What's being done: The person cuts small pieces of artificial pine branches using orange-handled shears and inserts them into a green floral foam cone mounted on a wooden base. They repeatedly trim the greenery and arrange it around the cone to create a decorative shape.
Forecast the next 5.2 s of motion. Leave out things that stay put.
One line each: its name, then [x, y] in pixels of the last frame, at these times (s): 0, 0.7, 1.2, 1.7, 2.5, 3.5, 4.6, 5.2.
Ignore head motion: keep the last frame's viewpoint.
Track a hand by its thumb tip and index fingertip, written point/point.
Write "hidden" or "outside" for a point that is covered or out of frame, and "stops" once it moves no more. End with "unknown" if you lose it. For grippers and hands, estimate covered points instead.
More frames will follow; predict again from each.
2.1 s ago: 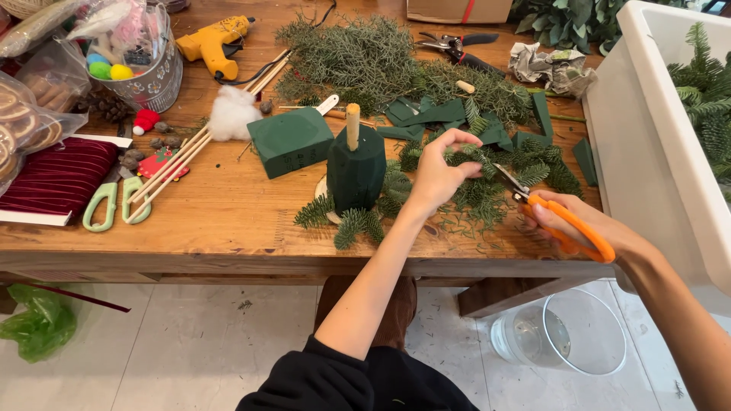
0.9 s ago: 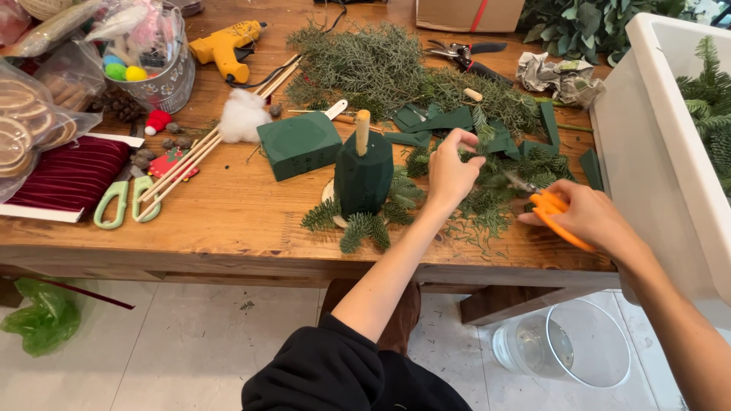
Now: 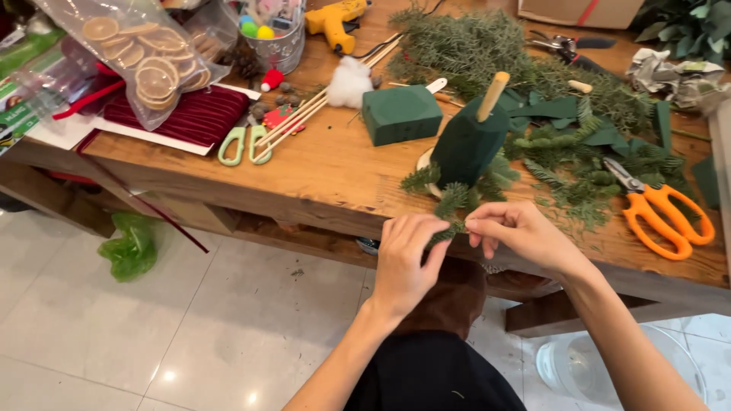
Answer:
green foam cone on wooden base: [468, 146] [468, 146] [466, 143] [467, 143] [468, 143] [465, 148] [465, 166] [464, 161]
small pine sprig: [445, 231] [409, 209] [417, 200] [421, 196] [427, 188] [429, 196] hidden hidden
left hand: [450, 239]/[451, 226] [422, 204]/[421, 205] [426, 196]/[426, 193] [428, 192]/[429, 197] [438, 186]/[438, 191] [421, 206]/[411, 202] [413, 202]/[415, 180] [465, 224]/[431, 198]
right hand: [472, 224]/[462, 230] [507, 161]/[499, 167] [467, 162]/[483, 127] [459, 167]/[482, 125] [459, 168]/[481, 127] [548, 176]/[542, 170] [544, 116]/[512, 122] [573, 162]/[549, 167]

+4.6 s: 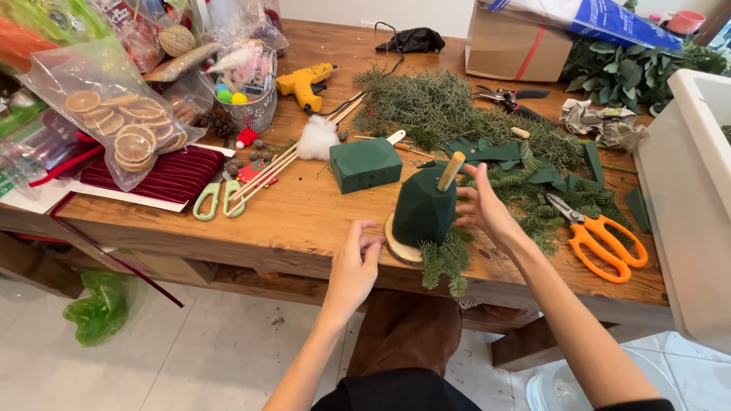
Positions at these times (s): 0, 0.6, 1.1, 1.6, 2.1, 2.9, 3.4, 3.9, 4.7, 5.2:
orange-handled shears: [589, 233] [589, 233] [589, 233] [589, 233] [589, 233] [589, 233] [587, 232] [607, 211] [643, 221] [645, 224]
green foam cone on wooden base: [424, 209] [423, 204] [438, 217] [434, 219] [418, 210] [417, 204] stops
slender pine branch: [508, 178] [508, 178] [508, 178] [508, 178] [508, 178] [508, 178] [508, 178] [508, 178] [522, 162] [573, 130]
left hand: [378, 244]/[379, 224] [429, 261]/[395, 239] [446, 272]/[396, 232] [453, 268]/[405, 250] [431, 260]/[388, 239] [388, 245]/[365, 231] [424, 252]/[383, 231] [512, 239]/[522, 233] [504, 176]/[505, 169] [544, 138]/[542, 139]
right hand: [484, 163]/[462, 167] [517, 200]/[499, 205] [525, 210]/[506, 209] [482, 218]/[481, 199] [490, 204]/[482, 195] [562, 217]/[558, 214] [588, 245]/[599, 219] [601, 223]/[624, 197] [633, 215]/[664, 204] [635, 218]/[662, 205]

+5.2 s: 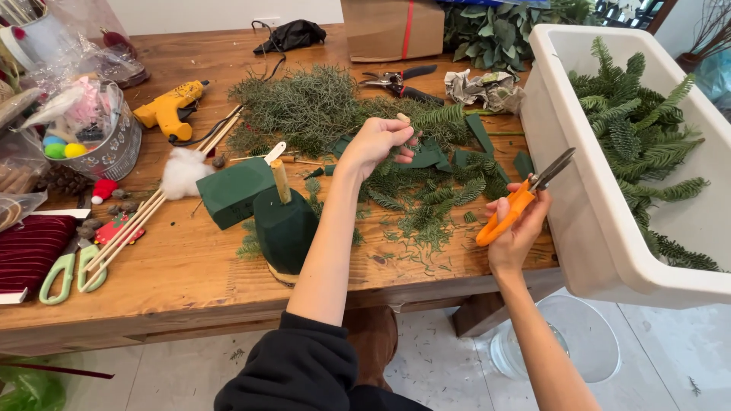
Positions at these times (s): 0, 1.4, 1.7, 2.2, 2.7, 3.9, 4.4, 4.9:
orange-handled shears: [519, 202] [525, 212] [527, 198] [501, 226] [451, 257] [464, 245] [458, 237] [461, 231]
slender pine branch: [432, 119] [431, 187] stops
small blue-green pine sprig: hidden hidden [648, 57] [440, 160] [405, 217] [405, 206] [405, 193] [410, 194]
left hand: [412, 130]/[414, 129] [623, 132]/[628, 126] [678, 48]/[646, 61] [439, 148]/[436, 161] [394, 196]/[391, 207] [396, 193]/[398, 204] [400, 184]/[401, 188] [405, 181]/[408, 184]
right hand: [507, 199]/[531, 178] [525, 195]/[532, 177] [515, 194]/[522, 185] [470, 229]/[492, 202] [430, 269]/[447, 241] [445, 257]/[457, 243] [434, 244]/[466, 245] [438, 244]/[468, 243]

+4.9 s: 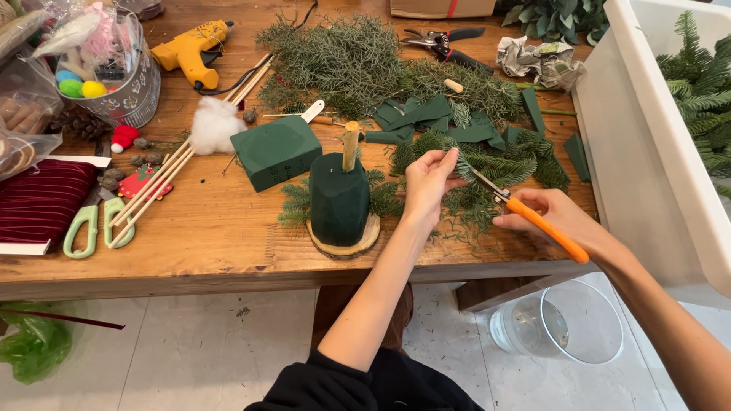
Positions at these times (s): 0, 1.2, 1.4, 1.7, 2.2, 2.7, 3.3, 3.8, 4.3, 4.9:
small blue-green pine sprig: [460, 166] [455, 149] [459, 150] [462, 153] [459, 164] [468, 201] [275, 265] [292, 226] [296, 223] [301, 221]
left hand: [457, 152]/[459, 155] [451, 135]/[449, 137] [460, 140]/[457, 141] [462, 144]/[459, 146] [459, 156]/[453, 157] [484, 207]/[452, 173] [295, 261]/[298, 253] [296, 225]/[295, 224] [305, 223]/[302, 223] [313, 219]/[311, 221]
right hand: [492, 221]/[525, 223] [503, 212]/[524, 207] [496, 216]/[517, 207] [497, 213]/[520, 211] [522, 213]/[533, 179] [502, 211]/[499, 211] [394, 252]/[392, 252] [359, 249]/[380, 176] [358, 251]/[368, 190] [358, 251]/[372, 195]

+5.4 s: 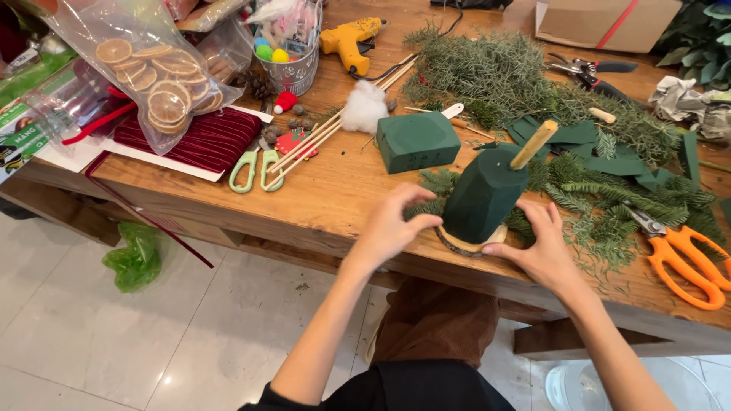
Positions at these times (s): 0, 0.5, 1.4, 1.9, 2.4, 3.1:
orange-handled shears: [672, 248] [672, 248] [680, 250] [659, 257] [697, 242] [691, 241]
left hand: [441, 220]/[435, 198] [414, 193]/[416, 193] outside outside outside outside
right hand: [481, 253]/[506, 202] [574, 240]/[585, 209] [643, 250]/[677, 220] [640, 252]/[656, 248] [678, 254]/[694, 232] [681, 254]/[689, 229]

